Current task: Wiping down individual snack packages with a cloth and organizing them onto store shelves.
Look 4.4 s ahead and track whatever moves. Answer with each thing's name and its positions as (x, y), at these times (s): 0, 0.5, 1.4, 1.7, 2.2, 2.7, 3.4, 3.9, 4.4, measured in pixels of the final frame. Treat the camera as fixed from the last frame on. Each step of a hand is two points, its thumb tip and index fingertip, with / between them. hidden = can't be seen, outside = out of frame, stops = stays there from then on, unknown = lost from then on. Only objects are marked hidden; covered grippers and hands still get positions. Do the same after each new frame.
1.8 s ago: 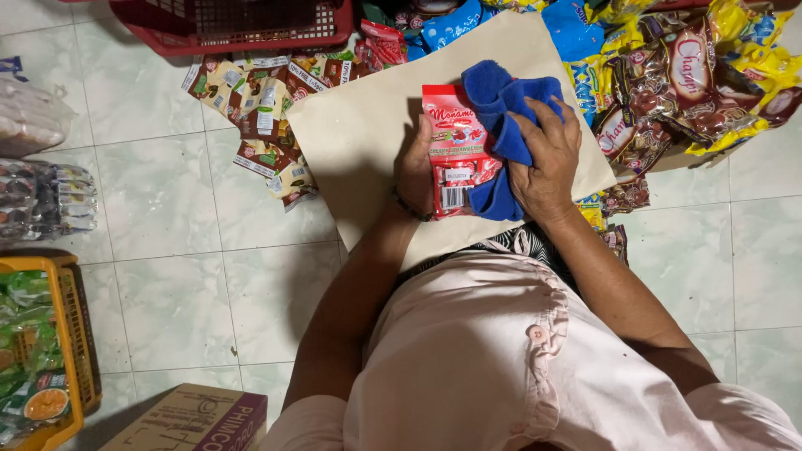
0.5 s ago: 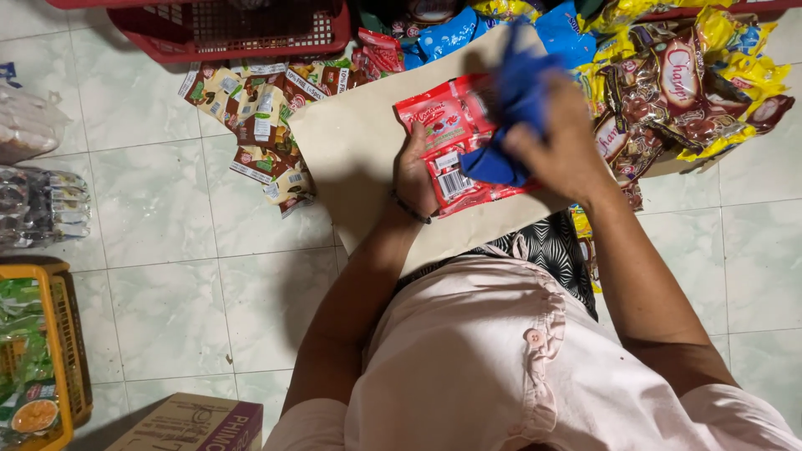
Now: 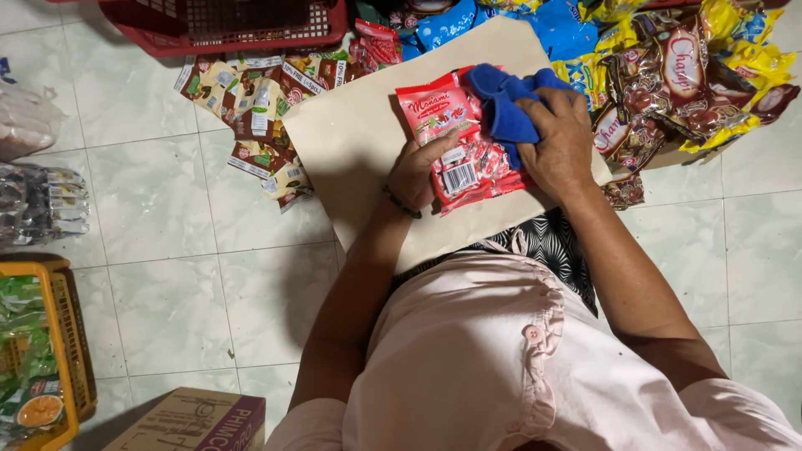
blue cloth: (510, 105) (534, 89) (520, 102) (529, 102) (527, 102) (526, 106) (528, 105) (530, 106) (534, 113)
left hand: (449, 140)/(460, 126) (420, 118)/(451, 111) (473, 181)/(449, 131) (470, 178)/(467, 149) (472, 194)/(463, 187) (478, 201)/(472, 187) (471, 195)/(464, 176) (468, 197)/(460, 177) (449, 198)/(447, 180)
right hand: (520, 129)/(517, 101) (543, 113)/(544, 86) (524, 128)/(523, 100) (533, 128)/(536, 95) (522, 125)/(527, 104) (524, 125)/(528, 102) (524, 130)/(528, 107) (523, 129)/(529, 106) (530, 138)/(534, 112)

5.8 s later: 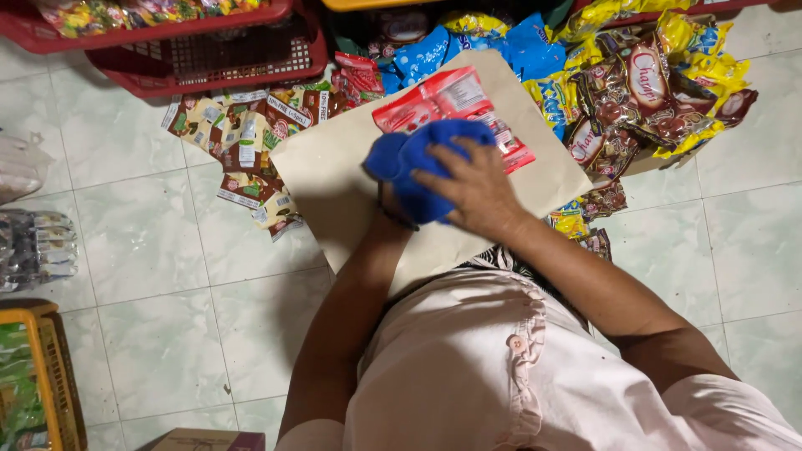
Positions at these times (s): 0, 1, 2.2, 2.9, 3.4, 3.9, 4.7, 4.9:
blue cloth: (420, 163) (478, 58) (485, 84) (484, 84) (423, 165) (472, 182) (463, 125) (537, 99)
red Monami candy bag: (454, 113) (441, 126) (442, 134) (442, 132) (443, 101) (436, 109) (419, 86) (467, 77)
left hand: (402, 131)/(427, 118) (385, 126)/(430, 104) (401, 124)/(434, 110) (397, 123)/(425, 105) (387, 138)/(418, 127) (377, 115)/(387, 100) (369, 115)/(418, 94) (416, 127)/(427, 115)
right hand: (427, 203)/(412, 172) (488, 85)/(475, 47) (488, 106)/(487, 80) (490, 105)/(488, 82) (431, 201)/(414, 177) (477, 229)/(463, 192) (470, 156)/(458, 121) (525, 127)/(536, 86)

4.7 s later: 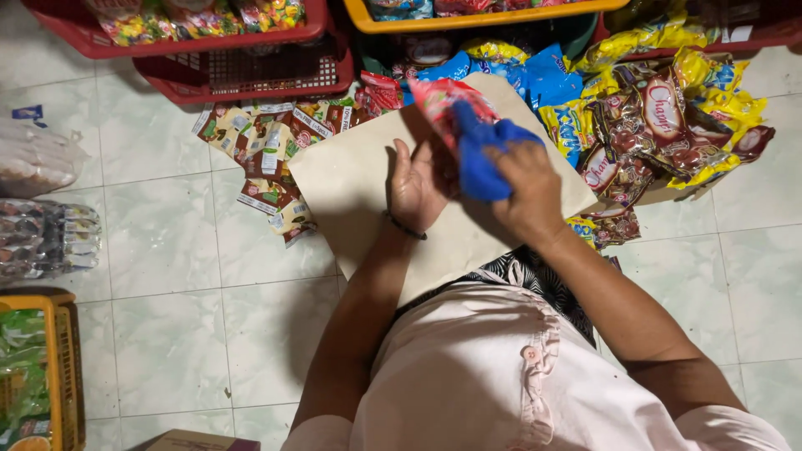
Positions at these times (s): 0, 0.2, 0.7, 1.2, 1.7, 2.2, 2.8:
blue cloth: (486, 153) (559, 133) (611, 161) (430, 197) (516, 146) (497, 212) (562, 192)
red Monami candy bag: (446, 115) (493, 109) (473, 142) (503, 169) (481, 181) (487, 162) (489, 171)
left hand: (398, 139)/(445, 122) (441, 153)/(452, 142) (423, 150)/(450, 141) (450, 166)/(465, 149) (452, 158)/(456, 147) (453, 151)/(458, 144) (473, 165)/(461, 148)
right hand: (491, 182)/(482, 149) (547, 158)/(558, 120) (614, 176)/(616, 160) (452, 226)/(420, 182) (525, 155)/(526, 126) (497, 244)/(496, 209) (550, 176)/(532, 161)

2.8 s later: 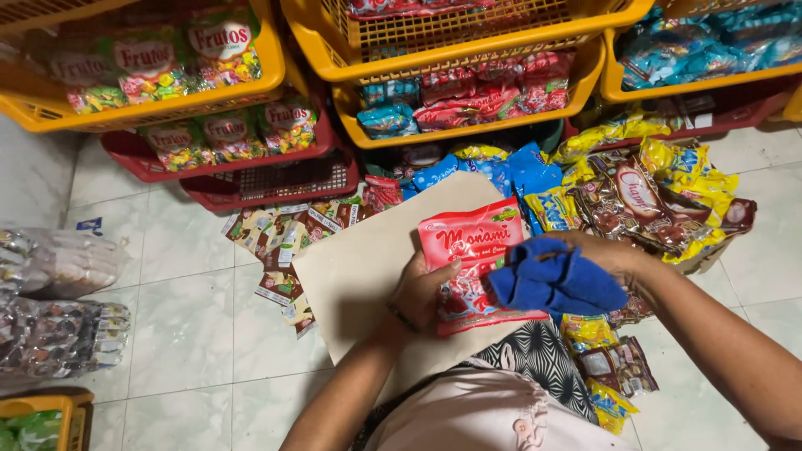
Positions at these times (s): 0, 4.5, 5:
red Monami candy bag: (479, 266) (359, 4) outside
left hand: (463, 262)/(453, 247) (439, 12)/outside (457, 19)/outside

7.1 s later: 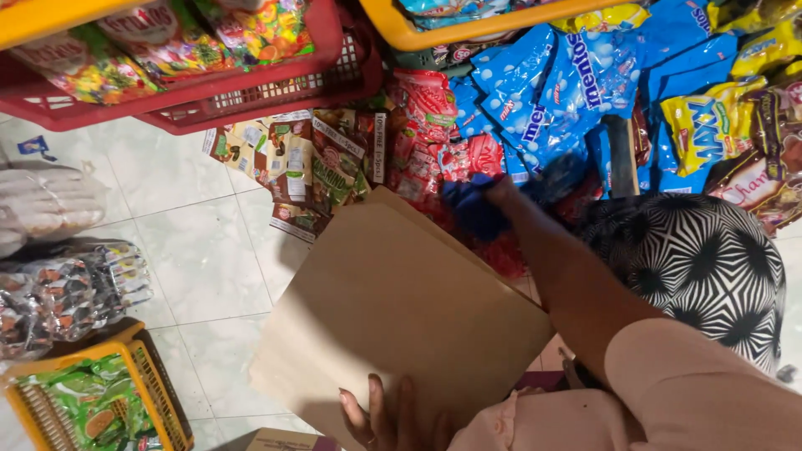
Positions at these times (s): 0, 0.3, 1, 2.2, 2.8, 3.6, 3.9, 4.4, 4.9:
blue cloth: (474, 207) (481, 196) outside (645, 369) (651, 394) (647, 368) (655, 349) (674, 401) (653, 395)
red Monami candy bag: (474, 160) (479, 146) outside (520, 266) (515, 306) (520, 315) (529, 304) (530, 310) (532, 300)
beige paper sheet: (399, 323) (415, 326) outside outside stops
left hand: (446, 408)/(408, 379) (453, 411)/(420, 373) outside/(488, 393) (485, 294)/(484, 248) (504, 332)/(492, 290) (513, 351)/(499, 309) (494, 321)/(495, 292) (512, 391)/(506, 345) (498, 360)/(503, 314)
right hand: (479, 185)/(485, 180) (496, 167)/(495, 172) outside (634, 342)/(628, 320) (622, 381)/(614, 352) (630, 341)/(631, 316) (647, 315)/(658, 306) (644, 379)/(629, 333) (637, 357)/(641, 334)

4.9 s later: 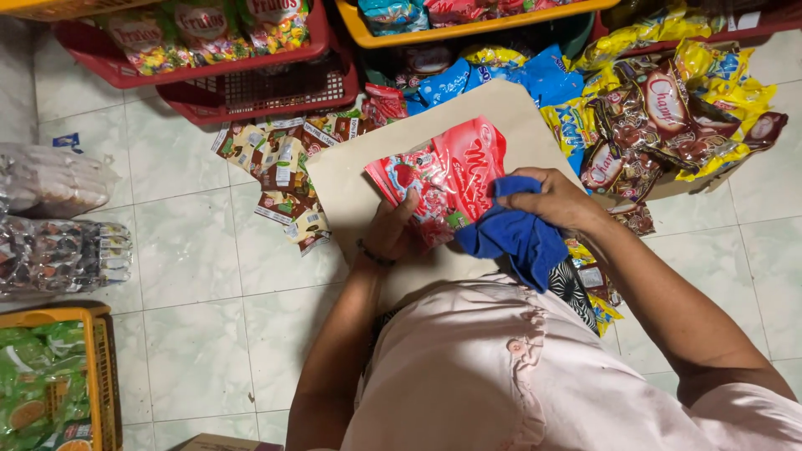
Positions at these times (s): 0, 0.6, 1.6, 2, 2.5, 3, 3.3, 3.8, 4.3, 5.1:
blue cloth: (514, 236) (511, 234) (533, 248) (525, 243) (536, 236) (534, 232) (544, 230) (540, 205) (538, 239) (540, 250)
red Monami candy bag: (441, 179) (439, 179) (457, 193) (448, 202) (457, 209) (457, 219) (460, 216) (474, 189) (465, 183) (461, 194)
left hand: (415, 192)/(422, 180) (434, 193)/(423, 173) (461, 219)/(440, 178) (432, 189)/(424, 186) (436, 207)/(431, 200) (429, 190)/(426, 193) (428, 178)/(427, 187) (450, 214)/(436, 202) (437, 207)/(432, 210) (421, 205)/(425, 218)
right hand: (500, 204)/(501, 189) (509, 208)/(504, 195) (509, 208)/(510, 190) (500, 207)/(499, 195) (518, 192)/(517, 182) (512, 188)/(513, 179) (522, 184)/(527, 180) (528, 163)/(535, 162) (522, 207)/(523, 190) (523, 213)/(524, 205)

